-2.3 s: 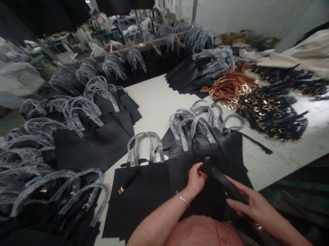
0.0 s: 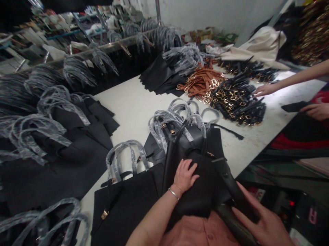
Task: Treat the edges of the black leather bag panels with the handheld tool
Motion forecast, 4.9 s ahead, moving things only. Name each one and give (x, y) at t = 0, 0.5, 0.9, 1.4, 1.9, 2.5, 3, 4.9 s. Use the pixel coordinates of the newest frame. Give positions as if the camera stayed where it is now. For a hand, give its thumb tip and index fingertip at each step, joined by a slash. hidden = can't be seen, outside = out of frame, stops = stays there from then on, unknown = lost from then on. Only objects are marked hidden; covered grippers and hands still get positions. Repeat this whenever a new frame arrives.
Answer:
black handheld tool with hose: (234, 190) (213, 186) (215, 187) (201, 177) (188, 168) (182, 171) (183, 173) (204, 180)
black leather bag panel with handle: (191, 179) (188, 183) (189, 183) (187, 186) (187, 189) (182, 189) (184, 194) (130, 230)
stack of black leather bag panels: (129, 205) (129, 205) (129, 205) (129, 205) (129, 205) (129, 205) (129, 205) (127, 239)
left hand: (197, 176)/(197, 165) (186, 169)/(186, 160) (187, 169)/(186, 160) (186, 171)/(185, 169) (178, 167)/(179, 164) (167, 164)/(168, 161) (174, 174)/(173, 167) (130, 209)/(119, 197)
right hand: (233, 207)/(233, 184) (215, 196)/(210, 176) (219, 198)/(211, 176) (204, 187)/(200, 168) (193, 176)/(187, 160) (184, 181)/(178, 163) (185, 183)/(182, 164) (206, 201)/(207, 174)

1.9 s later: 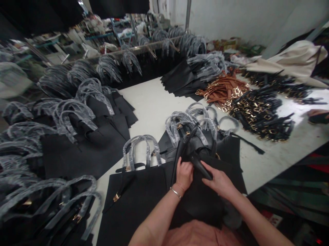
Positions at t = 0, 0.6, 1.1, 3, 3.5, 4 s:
black handheld tool with hose: (203, 170) (196, 172) (197, 174) (220, 185) (223, 192) (244, 198)
black leather bag panel with handle: (200, 190) (195, 189) (198, 193) (141, 216) (130, 194) (130, 187)
stack of black leather bag panels: (136, 202) (136, 202) (136, 202) (136, 226) (127, 202) (130, 191)
left hand: (191, 168)/(193, 165) (180, 163)/(181, 160) (188, 173)/(187, 166) (141, 197)/(134, 183) (142, 181)/(140, 170) (190, 178)/(192, 165)
right hand: (207, 179)/(202, 162) (198, 181)/(192, 163) (199, 183)/(196, 165) (221, 205)/(223, 180) (224, 212)/(225, 185) (247, 215)/(245, 190)

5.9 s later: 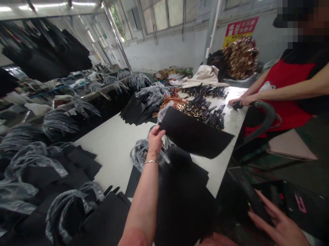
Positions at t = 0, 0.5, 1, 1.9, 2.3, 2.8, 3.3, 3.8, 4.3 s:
black handheld tool with hose: (251, 195) (241, 194) (230, 193) (183, 192) (175, 187) (152, 205) (141, 201) (139, 196) (142, 181)
black leather bag panel with handle: (195, 133) (128, 195) (177, 210) stops
left hand: (165, 130)/(162, 128) (76, 178)/(63, 170) (172, 200)/(173, 191) (171, 222)/(170, 210) (174, 223)/(172, 211) (175, 224)/(174, 213) (173, 224)/(174, 213) (171, 224)/(171, 213) (172, 222)/(169, 209)

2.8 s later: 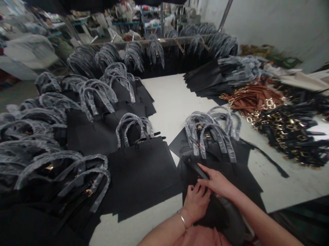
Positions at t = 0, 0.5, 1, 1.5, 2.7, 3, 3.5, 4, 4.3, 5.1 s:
black handheld tool with hose: (199, 172) (189, 160) (189, 156) (202, 148) (244, 200) (249, 207) (241, 197) (237, 187) (244, 175) (240, 191)
left hand: (210, 199)/(211, 190) (206, 197)/(210, 190) (206, 196)/(208, 189) (206, 195)/(207, 184) (213, 152)/(214, 153) (218, 148)/(220, 149) (220, 158)/(219, 161) (213, 159)/(211, 164) (213, 159)/(211, 164) (210, 166)/(210, 173)
right hand: (202, 180)/(199, 165) (190, 168)/(189, 156) (188, 161)/(186, 154) (200, 157)/(203, 146) (245, 212)/(242, 190) (252, 221)/(247, 194) (245, 209)/(240, 188) (235, 193)/(234, 178) (240, 180)/(244, 170) (242, 204)/(238, 184)

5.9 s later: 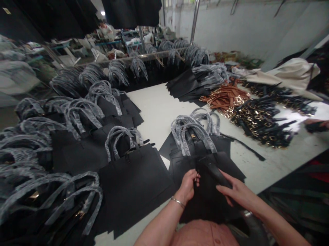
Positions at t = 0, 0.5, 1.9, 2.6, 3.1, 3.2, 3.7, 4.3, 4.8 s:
black handheld tool with hose: (219, 177) (220, 176) (256, 189) (246, 194) (215, 180) (215, 180) (209, 171) (197, 179) (187, 178)
black leather bag panel with handle: (203, 190) (204, 187) (214, 184) (198, 190) (194, 189) stops
left hand: (198, 170)/(199, 172) (202, 180)/(200, 170) (193, 160)/(195, 154) (197, 164)/(201, 164) (191, 185)/(194, 177) (191, 185)/(194, 177) (193, 185)/(195, 178) (196, 188)/(199, 186) (196, 190)/(197, 188)
right hand: (215, 185)/(214, 170) (218, 187)/(217, 172) (251, 196)/(257, 186) (243, 202)/(244, 188) (214, 187)/(213, 173) (216, 188)/(214, 174) (208, 181)/(208, 167) (200, 187)/(194, 171) (189, 185)/(184, 171)

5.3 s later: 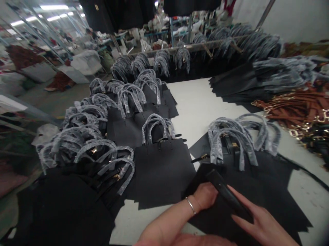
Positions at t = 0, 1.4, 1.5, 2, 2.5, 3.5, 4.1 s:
black handheld tool with hose: (229, 197) (249, 185) (244, 188) (238, 184) (292, 205) (295, 199) (296, 197)
black leather bag panel with handle: (221, 202) (170, 173) stops
left hand: (216, 193)/(220, 190) (228, 200)/(227, 183) (230, 203)/(229, 187) (232, 205)/(232, 190) (230, 200)/(233, 190) (235, 151)/(243, 150) (241, 166)/(240, 165)
right hand: (234, 213)/(227, 186) (243, 187)/(245, 175) (238, 188)/(237, 176) (235, 187)/(234, 177) (281, 194)/(280, 188) (288, 195)/(290, 190) (293, 199)/(297, 190)

